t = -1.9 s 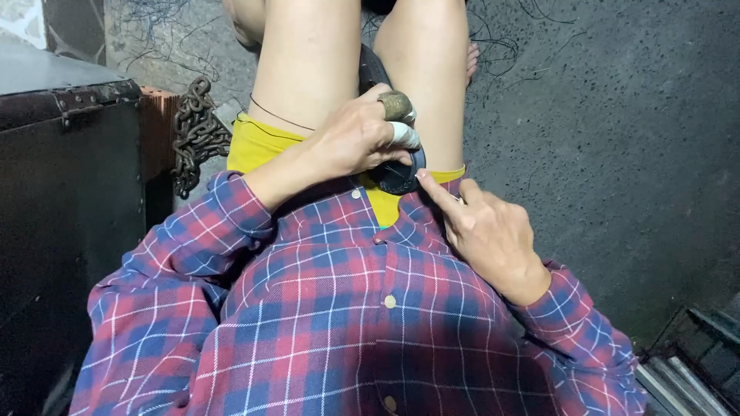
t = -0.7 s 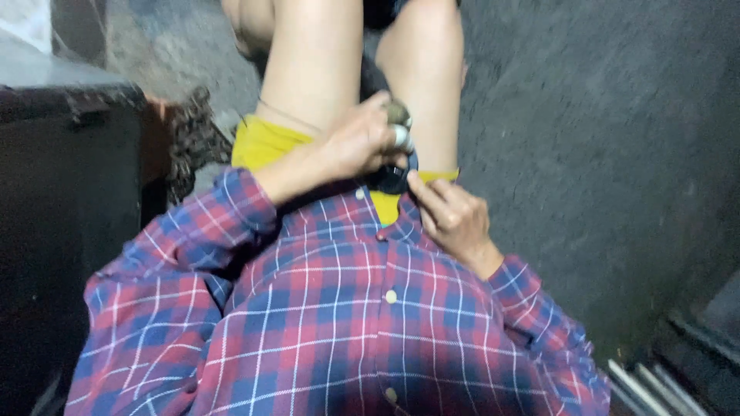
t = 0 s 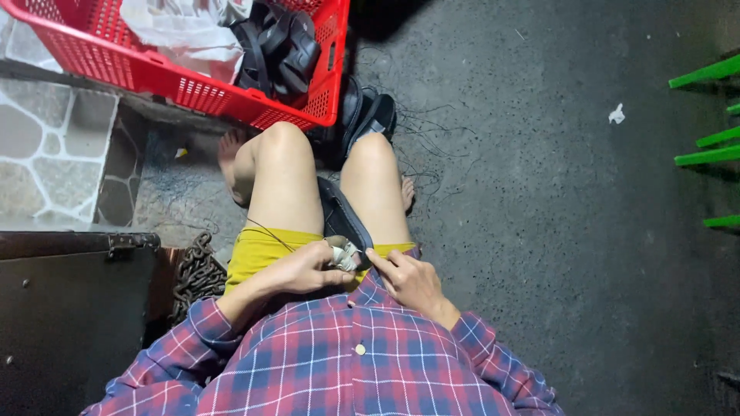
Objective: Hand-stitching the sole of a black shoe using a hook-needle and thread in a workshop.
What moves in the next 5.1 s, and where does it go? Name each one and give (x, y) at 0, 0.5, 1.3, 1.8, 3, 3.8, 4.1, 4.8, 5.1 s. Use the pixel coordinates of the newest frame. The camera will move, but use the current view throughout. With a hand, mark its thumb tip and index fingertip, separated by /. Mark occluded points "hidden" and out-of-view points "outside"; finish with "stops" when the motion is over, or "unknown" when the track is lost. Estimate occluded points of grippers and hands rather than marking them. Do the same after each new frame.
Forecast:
wooden-handled hook needle: (363, 253) (361, 253) (360, 256) (410, 268) (367, 264) (382, 251) (384, 248) (389, 239) (388, 235)
black stitching thread: (272, 235) (274, 235) (277, 237) (279, 239) (271, 238) (285, 220) (288, 216) (311, 196) (344, 206)
left hand: (354, 280)/(353, 276) (356, 257)/(349, 254) (350, 263)/(347, 244) (347, 263)/(343, 252) (348, 252)/(349, 257) (348, 257)/(341, 257) (352, 258)/(351, 254) (367, 165)/(356, 186) (353, 154)/(355, 164)
right hand: (383, 271)/(369, 255) (379, 274)/(361, 254) (384, 280)/(359, 258) (391, 273)/(390, 257) (376, 272)/(369, 265) (370, 256)/(368, 236) (368, 259)/(367, 250) (369, 253)/(370, 254) (365, 245)/(367, 246)

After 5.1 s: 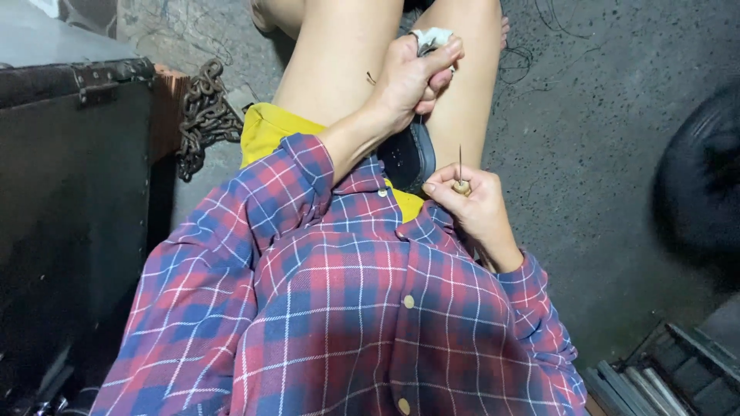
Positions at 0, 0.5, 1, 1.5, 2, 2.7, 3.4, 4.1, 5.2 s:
black slide sandal: (407, 148) (407, 148) (407, 148) (404, 127) (401, 126) (396, 118) (408, 121) (405, 111) (409, 130)
wooden-handled hook needle: (461, 183) (480, 184) (458, 199) (464, 200) (444, 196) (417, 192) (412, 186) (407, 179) (465, 196)
black stitching thread: (416, 125) (392, 115) (364, 104) (322, 69) (323, 69) (314, 84) (331, 91) (324, 71) (343, 98)
left hand: (461, 42)/(455, 59) (416, 210)/(426, 211) (339, 110)/(329, 91) (424, 167)/(396, 154) (422, 168)/(395, 152) (380, 195)/(376, 193) (403, 217)/(406, 213) (396, 183)/(386, 173) (389, 190)/(393, 180)
right hand: (426, 185)/(428, 188) (473, 187)/(462, 161) (452, 208)/(429, 184) (458, 207)/(428, 185) (446, 200)/(423, 186) (438, 212)/(420, 198) (434, 198)/(421, 182) (429, 198)/(412, 185) (432, 191)/(444, 173)

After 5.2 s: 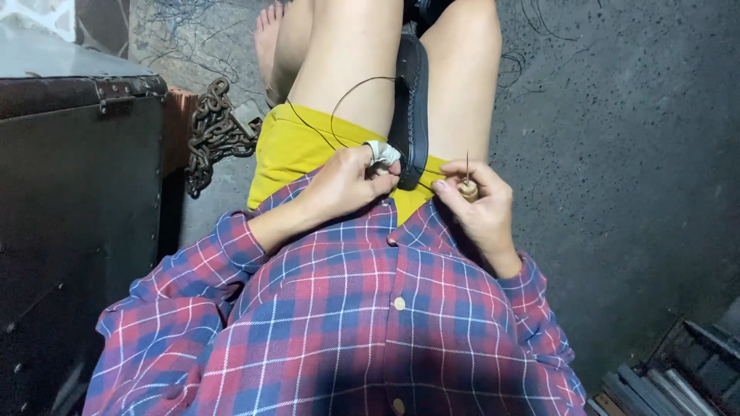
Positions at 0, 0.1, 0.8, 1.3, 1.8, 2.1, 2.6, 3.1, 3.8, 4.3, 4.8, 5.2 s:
black slide sandal: (409, 111) (409, 111) (409, 111) (409, 111) (409, 111) (409, 111) (409, 111) (409, 111) (409, 111) (409, 110) (435, 85) (448, 66)
wooden-handled hook needle: (467, 185) (460, 183) (435, 194) (437, 189) (438, 184) (439, 181) (451, 179) (447, 178) (504, 167) (431, 163) (464, 173) (477, 148)
black stitching thread: (345, 97) (342, 99) (351, 113) (355, 112) (359, 106) (358, 106) (369, 101) (415, 129) (373, 119) (338, 111) stops
left hand: (393, 183)/(397, 174) (393, 184)/(397, 173) (408, 172)/(399, 183) (398, 169)/(394, 186) (397, 174)/(408, 145) (386, 172)/(388, 174) (395, 173)/(394, 170) (456, 71)/(444, 79) (431, 184)/(436, 183) (243, 26)/outside (431, 198)/(452, 140) (433, 165)/(445, 126)
right hand: (435, 181)/(446, 164) (427, 183)/(435, 173) (427, 198)/(419, 181) (427, 198)/(413, 195) (575, 190)/(580, 152) (421, 186)/(429, 175) (426, 183)/(426, 187) (420, 182)/(424, 188) (475, 176)/(472, 174) (403, 163)/(417, 119) (430, 166)/(449, 131) (447, 142)/(472, 107)

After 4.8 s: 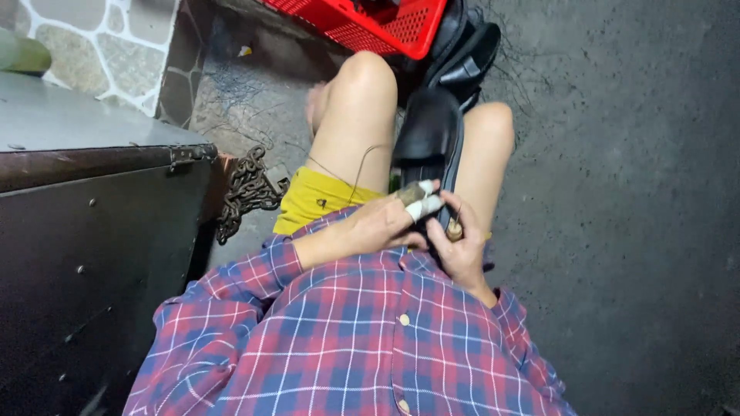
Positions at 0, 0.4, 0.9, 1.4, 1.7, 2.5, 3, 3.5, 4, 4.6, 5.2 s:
black slide sandal: (428, 156) (438, 143) (441, 147) (438, 140) (438, 139) (436, 135) (437, 147) (438, 151) (436, 155) (441, 141) (443, 143)
wooden-handled hook needle: (456, 226) (467, 206) (463, 217) (450, 219) (451, 217) (442, 214) (436, 212) hidden hidden (435, 214) (478, 241)
black stitching thread: (358, 173) (358, 173) (358, 173) (358, 173) (358, 173) (358, 173) (352, 181) (348, 181) (344, 181) (355, 178) (368, 181)
left hand: (427, 245)/(443, 198) (429, 218)/(438, 187) (433, 228)/(437, 172) (437, 217)/(444, 166) (438, 217)/(446, 166) (437, 220)/(447, 166) (397, 223)/(388, 221) (425, 231)/(436, 224) (423, 218)/(436, 191) (421, 212)/(426, 187) (441, 201)/(446, 174)
right hand: (427, 220)/(442, 191) (441, 200)/(462, 173) (453, 219)/(460, 185) (460, 228)/(445, 205) (465, 226)/(445, 204) (454, 218)/(440, 205) (452, 232)/(442, 218) (448, 239)/(438, 221) (454, 236)/(443, 217) (449, 229)/(439, 217) (506, 269)/(481, 240)

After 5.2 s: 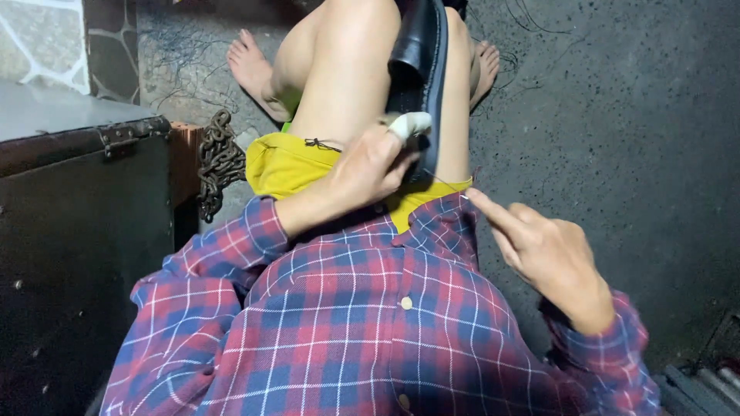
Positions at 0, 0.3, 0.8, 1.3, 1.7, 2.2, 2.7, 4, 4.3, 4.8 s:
wooden-handled hook needle: (468, 196) (472, 205) (439, 211) (424, 190) (450, 194) (430, 194) (430, 195) (460, 166) (456, 162) (463, 157)
black stitching thread: (324, 144) (332, 141) (337, 135) (339, 135) (338, 135) (339, 134) (338, 134) (420, 177) (401, 156) (423, 113)
left hand: (421, 154)/(424, 121) (393, 192)/(391, 175) (417, 186)/(416, 193) (405, 185)/(399, 211) (398, 177)/(398, 197) (401, 175)/(400, 195) (399, 173)/(394, 195) (407, 181)/(410, 171) (383, 121)/(384, 134) (458, 18)/(447, 32)
right hand: (503, 224)/(471, 194) (441, 198)/(447, 184) (409, 208)/(410, 206) (436, 202)/(426, 190) (455, 198)/(446, 194) (434, 201)/(424, 196) (441, 205)/(438, 197) (432, 172)/(434, 168) (427, 171)/(430, 169) (429, 158)/(435, 161)

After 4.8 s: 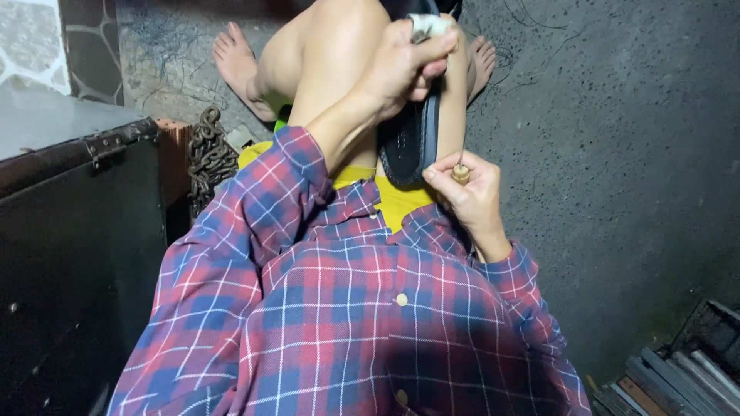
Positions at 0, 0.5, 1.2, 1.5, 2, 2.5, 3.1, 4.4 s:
black slide sandal: (414, 116) (414, 116) (406, 97) (407, 95) (404, 93) (398, 86) (403, 111) (419, 106)
wooden-handled hook needle: (460, 171) (475, 181) (414, 176) (414, 174) hidden hidden hidden (445, 213)
black stitching thread: (421, 127) (381, 112) (319, 89) (319, 89) (319, 89) (302, 83) (301, 161) (335, 149)
left hand: (459, 34)/(446, 47) (404, 199)/(401, 198) (410, 202)/(412, 132) (412, 196)/(412, 134) (416, 193)/(414, 130) (410, 211)/(387, 175) (396, 237)/(395, 228) (395, 198)/(394, 186)
right hand: (426, 171)/(432, 174) (468, 186)/(447, 174) (451, 197)/(421, 177) (454, 198)/(421, 174) (450, 189)/(421, 176) (428, 203)/(411, 190) (428, 204)/(419, 195) (419, 221)/(424, 205)

